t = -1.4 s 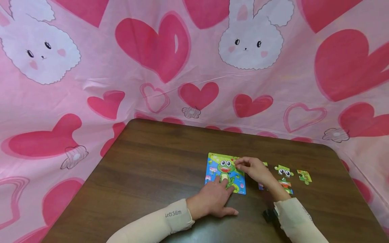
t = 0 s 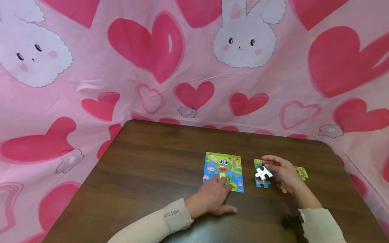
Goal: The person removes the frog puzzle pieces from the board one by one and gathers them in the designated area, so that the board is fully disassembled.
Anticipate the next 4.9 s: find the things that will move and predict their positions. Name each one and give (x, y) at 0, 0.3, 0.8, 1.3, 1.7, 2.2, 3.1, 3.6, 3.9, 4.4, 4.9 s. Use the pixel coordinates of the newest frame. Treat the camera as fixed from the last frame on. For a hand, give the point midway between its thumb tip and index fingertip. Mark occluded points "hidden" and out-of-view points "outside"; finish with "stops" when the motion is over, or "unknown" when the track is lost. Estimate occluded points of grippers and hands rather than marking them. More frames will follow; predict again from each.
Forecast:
blue and green pond puzzle piece: (263, 173) (275, 175) (287, 178) (299, 184) (305, 187) (305, 189) stops
right hand: (264, 162) (276, 163) (290, 167) (305, 175) (311, 179) unknown

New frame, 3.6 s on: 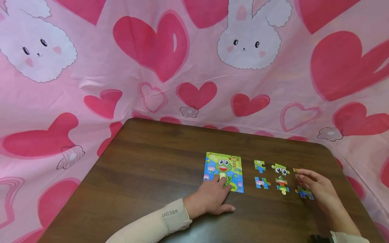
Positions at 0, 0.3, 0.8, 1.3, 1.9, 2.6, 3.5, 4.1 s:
left hand: (233, 202) (233, 204) (231, 205) (232, 206) (233, 205) (231, 202) (212, 173) unknown
right hand: (298, 175) (285, 169) (269, 165) (252, 162) (240, 161) (234, 164) (223, 167) (215, 171)

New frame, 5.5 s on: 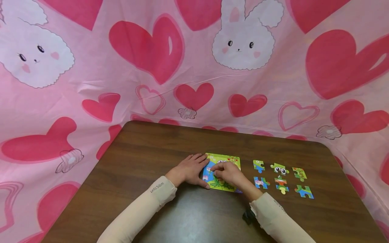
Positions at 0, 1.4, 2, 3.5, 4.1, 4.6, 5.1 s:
corner puzzle piece with lotus and lily pad: (209, 180) (209, 178) (224, 176) (264, 196) (266, 201) (262, 202) (262, 202)
right hand: (213, 174) (213, 173) (225, 170) (267, 187) (271, 194) (271, 194) (270, 190)

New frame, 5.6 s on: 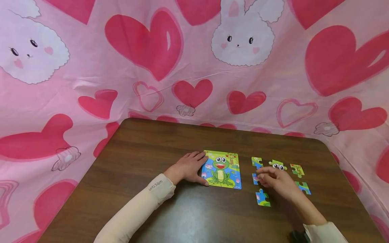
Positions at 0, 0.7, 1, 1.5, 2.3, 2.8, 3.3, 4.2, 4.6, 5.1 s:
right hand: (259, 175) (244, 166) (234, 165) (225, 165) (220, 169) (221, 170) (220, 169) (220, 172) (221, 173) (222, 169)

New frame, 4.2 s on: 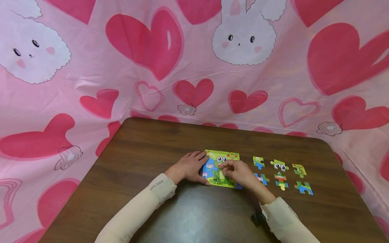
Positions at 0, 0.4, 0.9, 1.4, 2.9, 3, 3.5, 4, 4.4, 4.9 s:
frog belly puzzle piece: (221, 178) (221, 178) (222, 175) (232, 174) (283, 197) (286, 199) (291, 203) stops
right hand: (221, 172) (222, 172) (223, 169) (235, 165) (286, 186) (289, 189) (293, 194) (295, 196) (292, 187) (276, 176)

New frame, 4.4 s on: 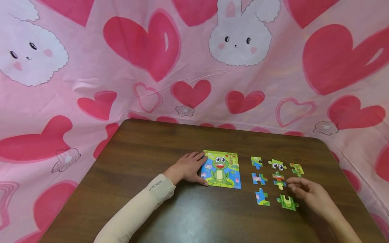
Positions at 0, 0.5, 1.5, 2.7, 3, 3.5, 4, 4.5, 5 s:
blue corner puzzle piece with frog leg: (234, 181) (234, 181) (234, 181) (234, 181) (234, 181) (234, 180) (233, 178) (237, 177) (252, 177)
right hand: (290, 186) (274, 175) (236, 171) (230, 171) (230, 171) (231, 171) (231, 170) (237, 168) (252, 169)

